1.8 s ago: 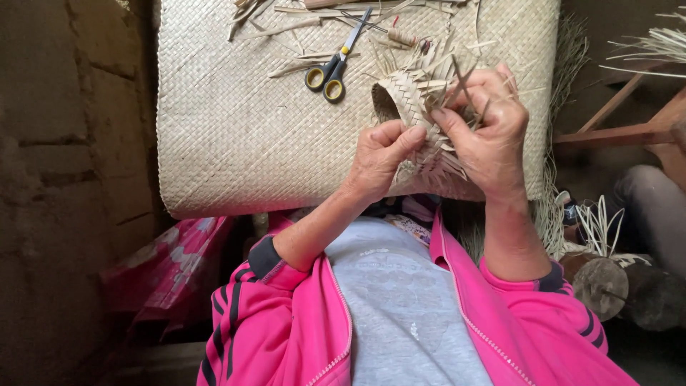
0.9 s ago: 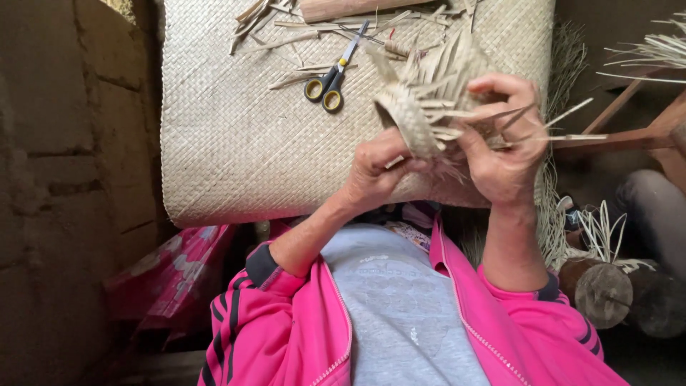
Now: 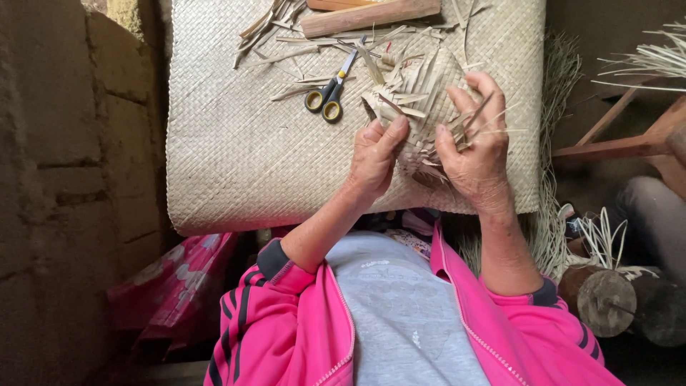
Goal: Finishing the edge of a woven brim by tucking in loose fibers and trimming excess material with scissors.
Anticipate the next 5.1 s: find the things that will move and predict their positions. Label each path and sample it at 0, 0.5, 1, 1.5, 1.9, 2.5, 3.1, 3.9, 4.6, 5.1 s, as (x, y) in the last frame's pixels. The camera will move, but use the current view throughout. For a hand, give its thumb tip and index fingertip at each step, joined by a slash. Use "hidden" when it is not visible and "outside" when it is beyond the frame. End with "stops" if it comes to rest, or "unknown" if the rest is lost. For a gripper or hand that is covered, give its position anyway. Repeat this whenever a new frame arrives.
bunch of straw fiber offcuts: (464, 129) (467, 130) (465, 125) (471, 125) (476, 129) (459, 128) (455, 113) (461, 120) (470, 135) (481, 142)
left hand: (403, 118)/(408, 124) (405, 121)/(415, 115) (406, 116)/(414, 119) (407, 114)/(416, 119) (413, 110)/(419, 119) (413, 116)/(416, 129) (412, 134)/(412, 151) (413, 155)/(407, 163) (416, 115)/(413, 122) (416, 115)/(415, 131)
right hand: (438, 128)/(460, 83) (438, 122)/(427, 124) (430, 122)/(426, 124) (427, 129)/(425, 121) (431, 134)/(433, 129) (425, 126)/(430, 120) (422, 115)/(432, 109) (426, 109)/(445, 103) (442, 117)/(445, 124) (442, 131)/(438, 130)

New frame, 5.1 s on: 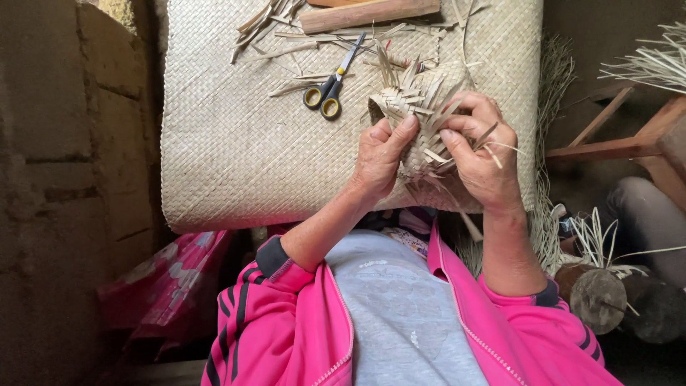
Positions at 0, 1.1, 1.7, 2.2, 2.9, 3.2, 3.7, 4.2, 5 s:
small woven straw hat: (424, 120) (426, 121) (433, 115) (424, 113) (416, 119) (419, 116) (423, 115) (414, 114) (410, 117)
bunch of straw fiber offcuts: (480, 140) (478, 121) (477, 150) (466, 139) (460, 129) (469, 129) (464, 143) (466, 141) (447, 120)
left hand: (415, 114)/(414, 129) (422, 165)/(410, 170) (417, 109)/(423, 115) (418, 115)/(422, 131) (414, 141)/(400, 160) (417, 159)/(405, 163) (417, 110)/(414, 104) (408, 105)/(416, 109) (402, 138)/(392, 161)
right hand: (442, 129)/(438, 128) (443, 107)/(455, 114) (449, 122)/(454, 136) (426, 121)/(435, 123) (436, 107)/(441, 115) (434, 108)/(446, 117) (440, 118)/(443, 128) (427, 120)/(422, 117) (420, 102)/(431, 110)

